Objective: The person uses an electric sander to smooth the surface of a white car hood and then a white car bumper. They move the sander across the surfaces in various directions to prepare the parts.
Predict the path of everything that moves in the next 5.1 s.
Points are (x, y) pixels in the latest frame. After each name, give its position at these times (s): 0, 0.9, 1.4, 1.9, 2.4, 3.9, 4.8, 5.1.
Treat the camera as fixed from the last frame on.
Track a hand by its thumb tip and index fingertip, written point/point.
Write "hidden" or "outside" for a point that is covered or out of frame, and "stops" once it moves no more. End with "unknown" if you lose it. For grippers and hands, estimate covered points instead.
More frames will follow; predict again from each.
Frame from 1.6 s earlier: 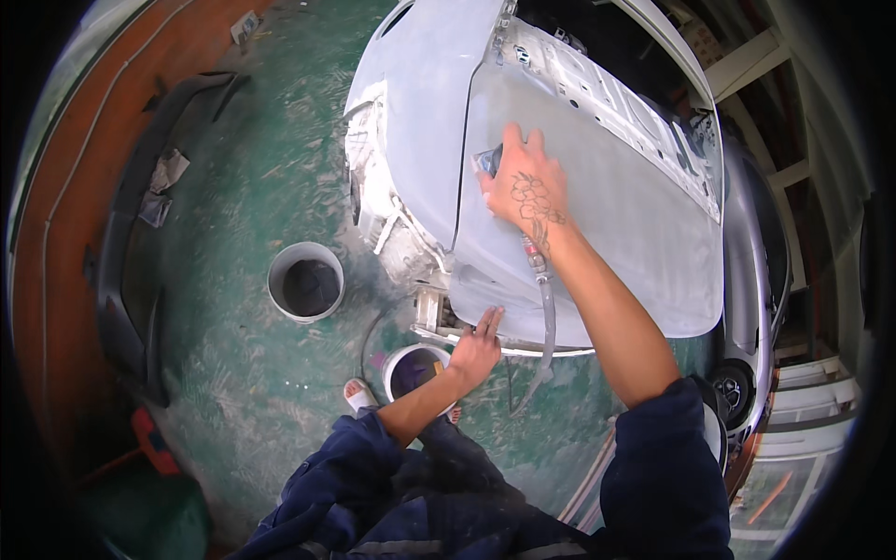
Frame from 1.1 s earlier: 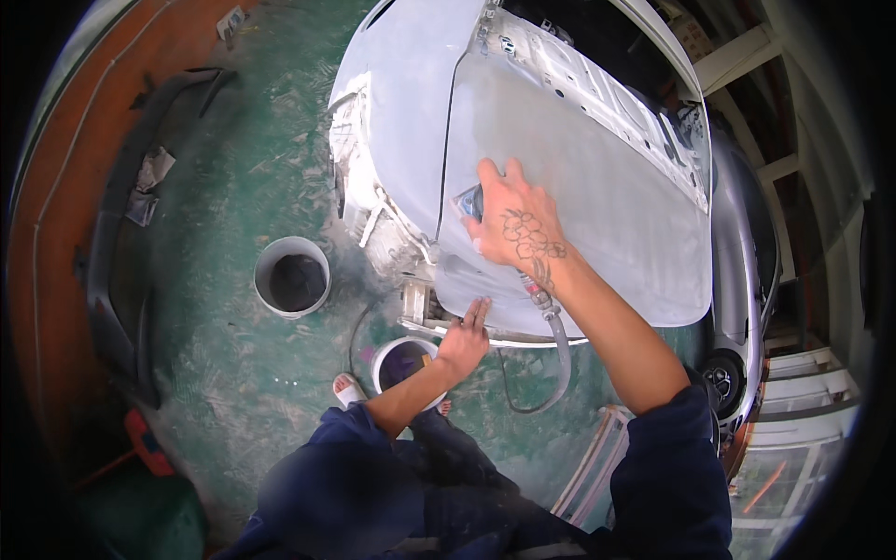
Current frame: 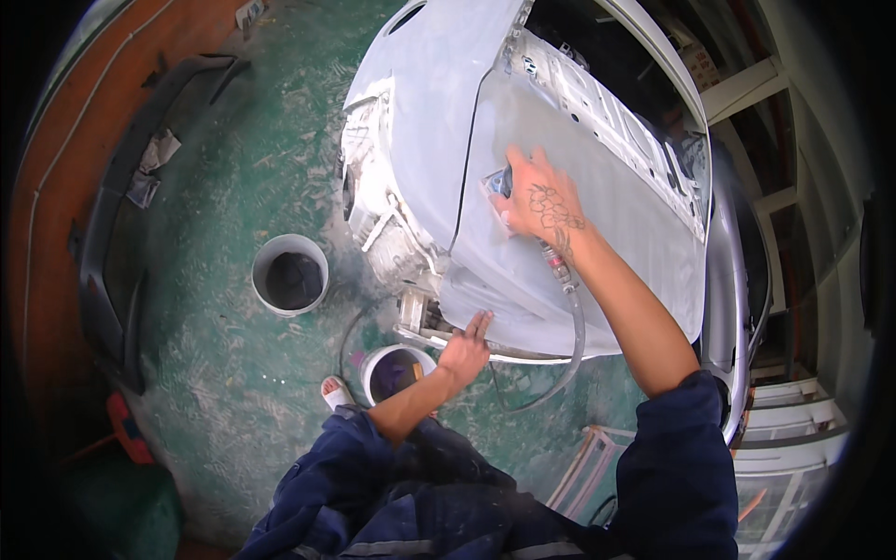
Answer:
blue and black palm sander: (501, 185) (575, 243) (504, 205) (468, 132) (464, 115) (529, 509) (534, 524) (548, 513)
grey air hose: (575, 361) (581, 403) (573, 378) (562, 316) (550, 294) (506, 506) hidden hidden
grey-white primed trunk lid: (581, 231) (581, 231) (581, 231) (581, 231) (581, 231) (581, 231) (594, 255) (637, 246)
left hand: (475, 353)/(472, 342) (473, 355)/(469, 344) (470, 356)/(467, 344) (472, 357)/(471, 346) (474, 357)/(472, 348) (442, 308)/(450, 271) (522, 336)/(518, 314) (687, 300)/(685, 274)
right hand: (503, 206)/(516, 172) (566, 245)/(592, 225) (502, 224)/(521, 190) (472, 148)/(483, 116) (460, 128)/(472, 95) (517, 512)/(536, 510) (519, 536)/(534, 535) (534, 527)/(546, 528)

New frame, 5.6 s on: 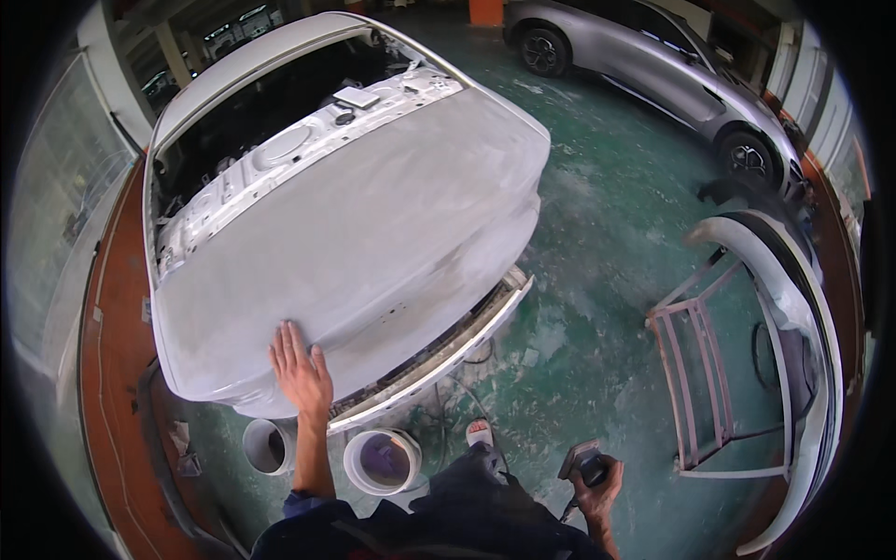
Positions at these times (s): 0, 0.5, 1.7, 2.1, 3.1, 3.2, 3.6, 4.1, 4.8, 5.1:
blue and black palm sander: (588, 465) (695, 381) (796, 332) (762, 283) (800, 311) (800, 310) (801, 311) (775, 301) (800, 331) (814, 357)
grey air hose: (567, 510) hidden (718, 331) (687, 275) (736, 318) (735, 318) (737, 322) (756, 282) (767, 312) (775, 333)
grey-white primed trunk lid: (364, 252) (485, 198) hidden hidden hidden hidden hidden hidden hidden hidden
left hand: (313, 346)/(289, 323) (598, 413)/(601, 384) (657, 303)/(645, 298) (631, 264)/(621, 256) (696, 274)/(690, 263) (689, 279)/(682, 268) (691, 286)/(683, 277) (686, 278)/(689, 276) (769, 264)/(778, 256) (768, 263)/(777, 255)
right hand: (576, 473)/(600, 459) (679, 386)/(709, 383) (791, 329)/(801, 344) (755, 277)/(769, 295) (795, 312)/(807, 317) (796, 312)/(807, 317) (795, 313)/(807, 315) (769, 297)/(782, 312) (796, 325)/(802, 343) (809, 353)/(816, 366)

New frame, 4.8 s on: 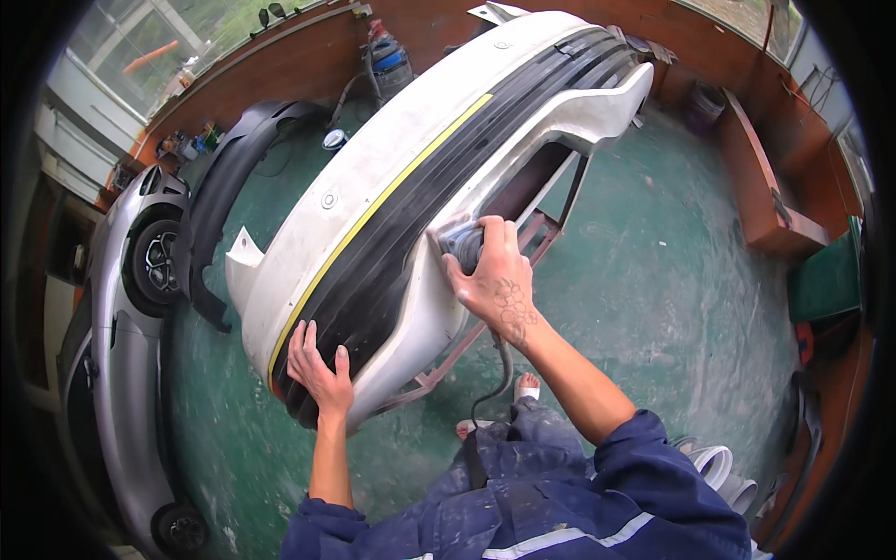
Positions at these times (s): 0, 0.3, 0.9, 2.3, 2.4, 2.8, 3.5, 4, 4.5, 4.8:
blue and black palm sander: (461, 241) (499, 177) (482, 228) (491, 214) (498, 206) (497, 211) (529, 168) (526, 170) (514, 185) (543, 150)
grey air hose: (501, 385) (526, 343) (510, 344) hidden hidden hidden (494, 318) (481, 332) (483, 349) (527, 314)
left hand: (342, 349)/(310, 324) (340, 351)/(309, 328) (334, 354)/(304, 330) (316, 365)/(287, 340) (316, 364)/(286, 339) (314, 362)/(286, 340) (317, 358)/(289, 336) (320, 358)/(291, 334) stops
right hand: (453, 262)/(483, 229) (492, 195)/(520, 167) (481, 245)/(504, 212) (475, 231)/(519, 206) (479, 225)/(522, 200) (487, 222)/(522, 202) (531, 161)/(545, 173) (531, 160)/(541, 176) (521, 170)/(536, 182) (531, 152)/(564, 152)

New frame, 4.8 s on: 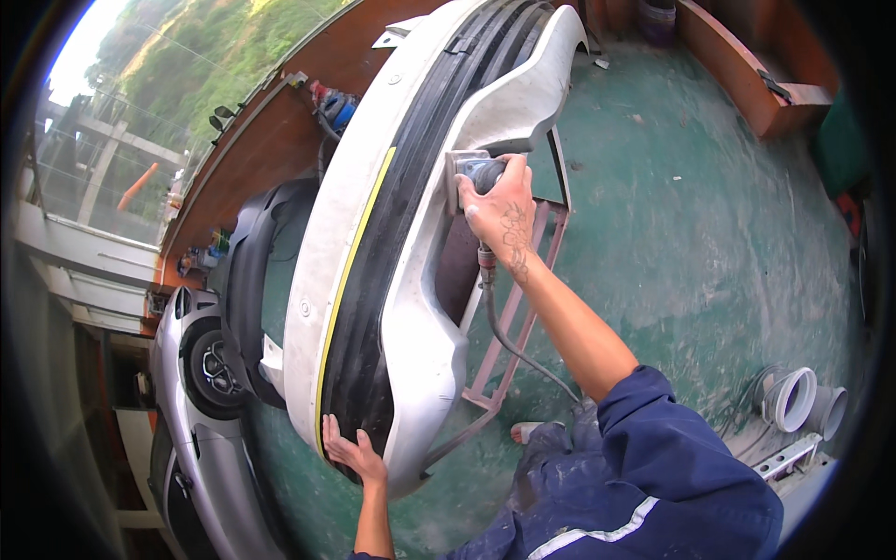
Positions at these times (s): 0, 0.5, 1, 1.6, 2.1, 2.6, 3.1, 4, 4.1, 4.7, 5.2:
blue and black palm sander: (475, 175) (458, 217) (438, 272) (429, 272) (458, 179) (451, 213) (458, 234) (445, 250) (454, 232) stops
grey air hose: (518, 353) (553, 357) (534, 389) (500, 413) (450, 403) (499, 374) (523, 347) hidden hidden (497, 341) (489, 340)
right hand: (461, 185)/(500, 164) (455, 234)/(480, 199) (439, 290)/(459, 252) (423, 278)/(455, 246) (466, 163)/(468, 179) (445, 217)/(480, 198) (448, 252)/(479, 221) (435, 265)/(467, 232) (440, 251)/(475, 220) stops

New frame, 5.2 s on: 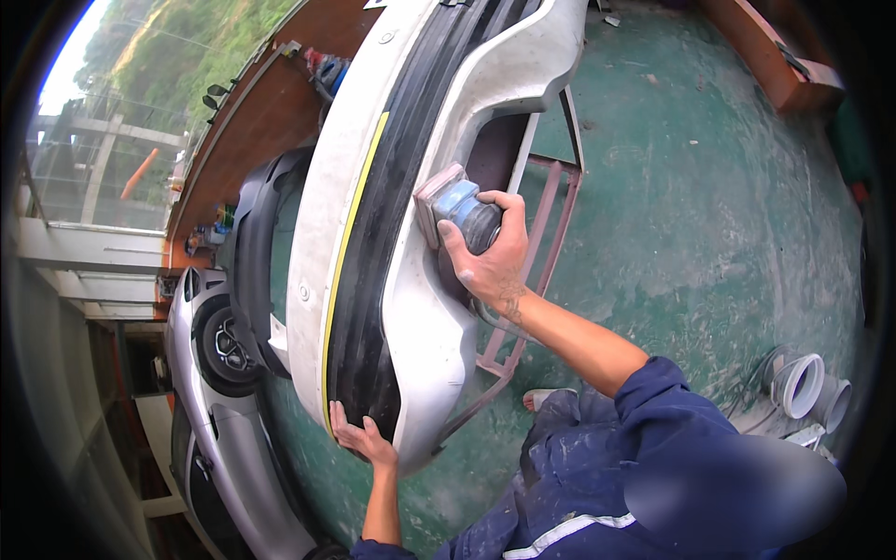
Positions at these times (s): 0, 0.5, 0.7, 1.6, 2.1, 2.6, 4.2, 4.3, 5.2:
blue and black palm sander: (459, 209) (460, 254) (462, 241) (465, 238) (469, 229) (456, 272) (474, 173) stops
grey air hose: (501, 323) (526, 356) (518, 347) hidden hidden (539, 387) (508, 360) (513, 367) (509, 370)
right hand: (445, 224)/(486, 195) (452, 273)/(479, 233) (452, 259)/(484, 223) (451, 255)/(488, 222) (454, 249)/(491, 216) (450, 272)/(478, 247) (470, 151)/(503, 160) (469, 152)/(501, 161) (469, 148)/(508, 155)

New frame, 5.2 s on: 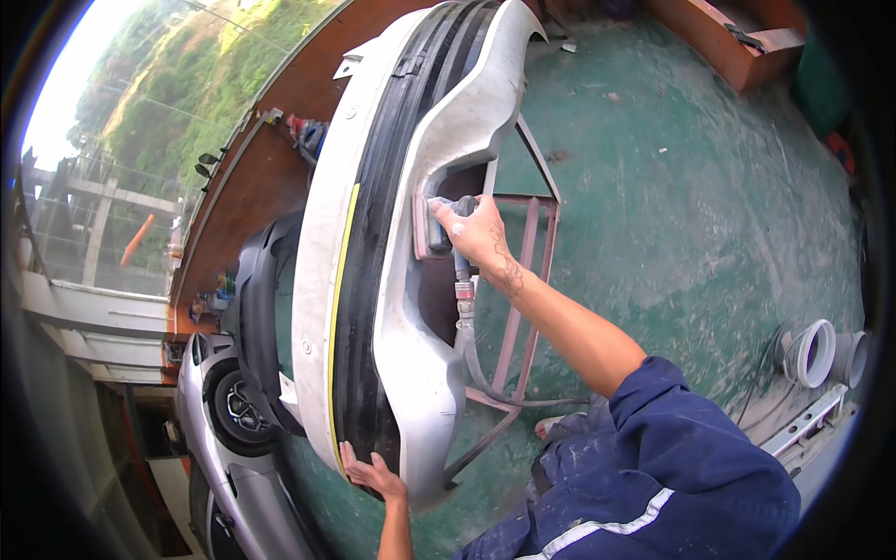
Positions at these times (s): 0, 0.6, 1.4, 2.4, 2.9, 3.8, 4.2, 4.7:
blue and black palm sander: (441, 223) (444, 280) (451, 233) (453, 233) (454, 234) (445, 246) (446, 278) (445, 324)
grey air hose: (497, 396) (509, 412) (474, 308) (474, 315) (479, 322) (498, 339) (517, 351) (541, 368)
left hand: (372, 454)/(345, 444) (360, 443)/(336, 436) (321, 298)/(304, 279) (322, 298)/(303, 281) (323, 297)/(305, 279) (324, 294)/(307, 278) (324, 293)/(307, 276) (323, 274)/(310, 257)
right hand: (433, 204)/(472, 203) (440, 272)/(467, 258) (438, 249)/(470, 229) (441, 238)/(476, 225) (443, 237)/(480, 223) (438, 248)/(470, 230) (443, 281)/(466, 258) (448, 330)/(457, 300)

